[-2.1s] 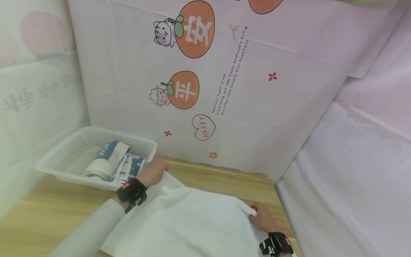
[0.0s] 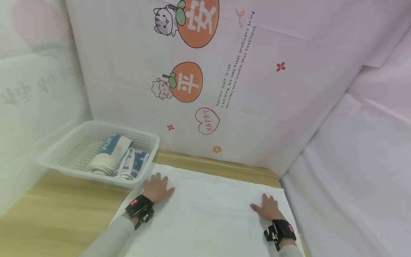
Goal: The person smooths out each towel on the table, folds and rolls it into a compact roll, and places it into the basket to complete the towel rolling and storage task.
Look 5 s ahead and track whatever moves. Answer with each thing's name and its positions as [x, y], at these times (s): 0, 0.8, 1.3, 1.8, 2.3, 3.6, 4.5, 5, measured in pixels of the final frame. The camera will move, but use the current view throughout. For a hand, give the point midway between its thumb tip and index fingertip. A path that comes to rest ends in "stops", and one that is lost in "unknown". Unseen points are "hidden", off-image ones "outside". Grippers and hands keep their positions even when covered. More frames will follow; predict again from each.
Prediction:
white towel: [209, 216] [212, 212] [213, 212] [213, 212] [213, 212] [212, 209] [207, 222] [212, 209]
left hand: [172, 184] [172, 172] [167, 199] [168, 194] [169, 184] [172, 168] [171, 165] [169, 151]
right hand: [262, 200] [264, 217] [277, 242] [279, 236] [271, 225] [260, 188] [284, 203] [294, 187]

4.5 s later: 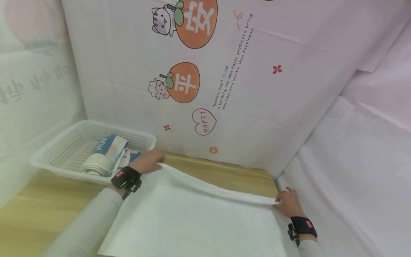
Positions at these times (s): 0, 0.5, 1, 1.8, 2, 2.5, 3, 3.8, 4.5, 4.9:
white towel: [202, 223] [208, 210] [216, 203] [215, 212] [214, 213] [213, 219] [212, 219] stops
left hand: [167, 166] [165, 151] [164, 145] [148, 202] [144, 210] [139, 217] [138, 229] [181, 230] [175, 211] [158, 199]
right hand: [279, 204] [289, 188] [294, 179] [303, 229] [300, 240] [306, 252] unknown

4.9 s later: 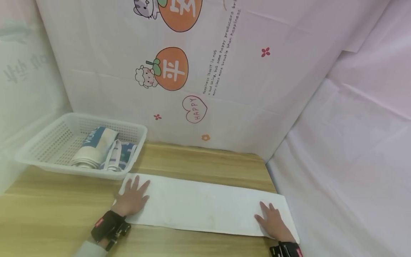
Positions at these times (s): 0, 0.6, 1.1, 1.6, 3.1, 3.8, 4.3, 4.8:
white towel: [204, 207] [206, 208] [206, 208] hidden [180, 202] [165, 203] stops
left hand: [152, 189] [145, 203] [145, 204] [151, 201] [180, 206] [134, 185] [125, 194] [147, 200]
right hand: [263, 209] [293, 224] [294, 224] unknown

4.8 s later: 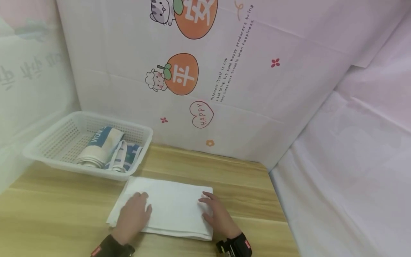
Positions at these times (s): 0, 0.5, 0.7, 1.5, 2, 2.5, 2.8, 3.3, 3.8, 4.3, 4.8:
white towel: [167, 207] [176, 201] [185, 199] [192, 191] [188, 191] stops
left hand: [151, 203] [168, 199] [177, 189] [185, 196] [176, 228] [178, 216] [180, 212] [178, 217] [179, 209] [182, 207] [183, 200]
right hand: [205, 210] [206, 213] [208, 220] [202, 228] [192, 229] [193, 221] [194, 224] [195, 216] [198, 216] [199, 208] [199, 208]

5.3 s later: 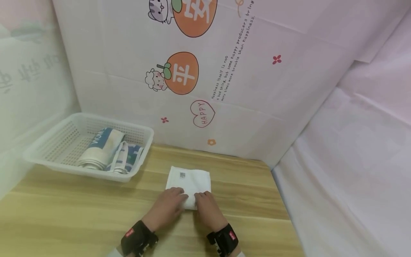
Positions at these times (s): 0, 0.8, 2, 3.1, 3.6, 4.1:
white towel: [189, 189] [186, 203] [186, 206] [187, 203] [182, 199] [125, 152]
left hand: [188, 202] [188, 204] [192, 199] [187, 206] [182, 203] [130, 166]
right hand: [201, 203] [199, 210] [195, 208] [191, 201] [182, 198] [152, 160]

